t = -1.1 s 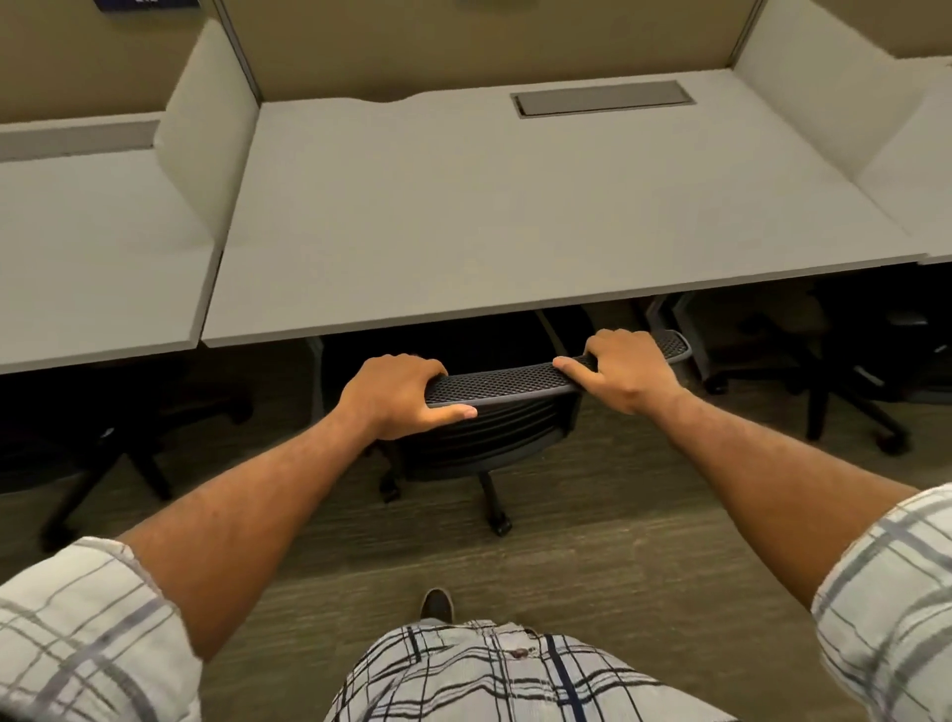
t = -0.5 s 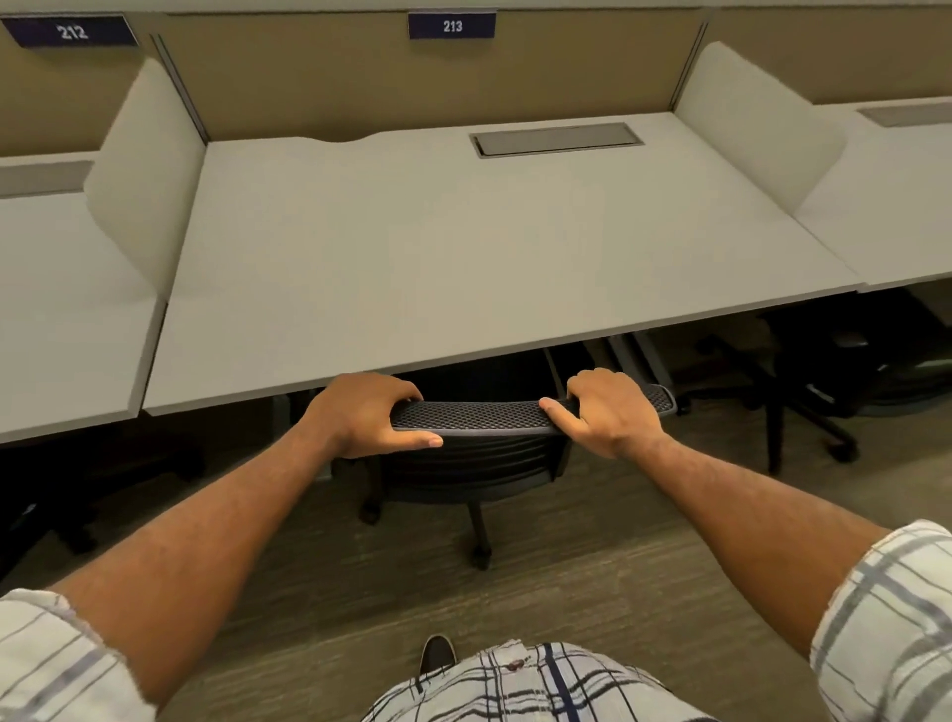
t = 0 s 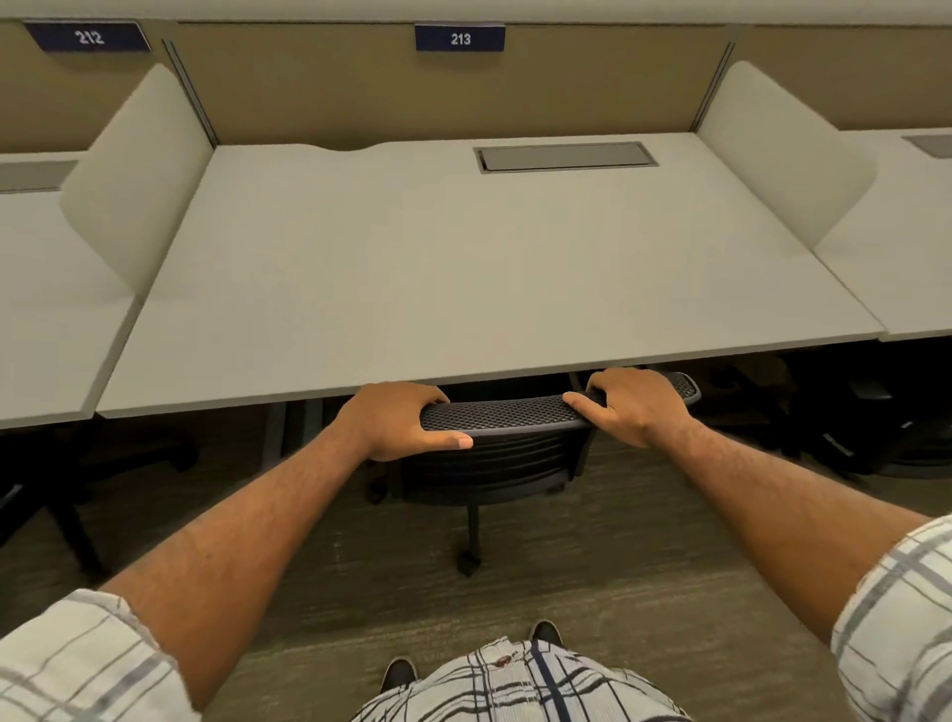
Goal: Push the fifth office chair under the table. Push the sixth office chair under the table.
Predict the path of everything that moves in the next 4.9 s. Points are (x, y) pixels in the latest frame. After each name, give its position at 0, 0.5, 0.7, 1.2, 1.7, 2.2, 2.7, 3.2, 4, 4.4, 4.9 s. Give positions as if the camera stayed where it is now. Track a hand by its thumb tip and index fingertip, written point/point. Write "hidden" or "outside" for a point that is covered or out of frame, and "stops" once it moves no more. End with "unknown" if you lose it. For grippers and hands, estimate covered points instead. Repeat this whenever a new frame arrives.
black mesh-back office chair: (483, 451) (518, 434) (520, 427) (531, 433) stops
black mesh-back office chair: (885, 409) (885, 409) (885, 409) (885, 409) (885, 409) (885, 409) (885, 409) (885, 409) (885, 409) outside outside
left hand: (470, 437)/(452, 407) (517, 396)/(484, 375) (513, 384)/(480, 371) (522, 391)/(495, 337) (619, 352)/(594, 286) (812, 396)/(786, 319) outside outside outside outside outside
right hand: (566, 393)/(599, 404) (603, 362)/(608, 354) (602, 357)/(602, 335) (608, 358)/(615, 306) (673, 351)/(702, 286) (889, 445)/(950, 390) outside outside outside outside outside

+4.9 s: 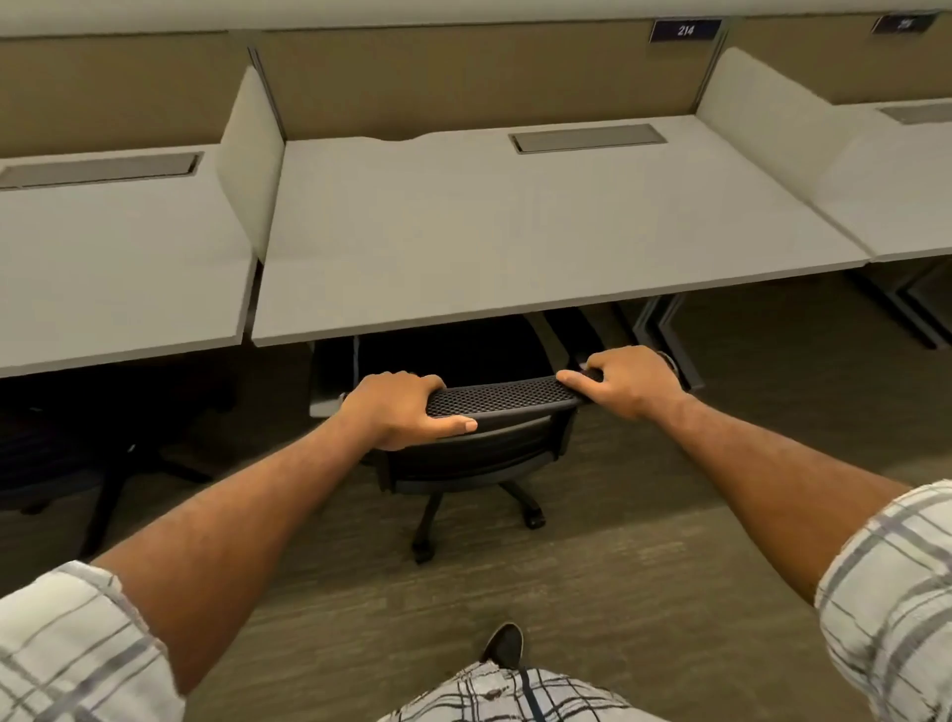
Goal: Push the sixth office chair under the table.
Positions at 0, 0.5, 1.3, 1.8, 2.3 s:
black mesh-back office chair: (479, 435) (510, 468) (563, 419) (568, 373) (575, 352)
left hand: (475, 425)/(442, 395) (551, 480)/(495, 438) (646, 390)/(586, 366) (631, 307)/(583, 298) (637, 271)/(590, 268)
right hand: (558, 376)/(599, 394) (646, 418)/(683, 439) (710, 335)/(734, 357) (691, 276)/(710, 292) (693, 245)/(705, 264)

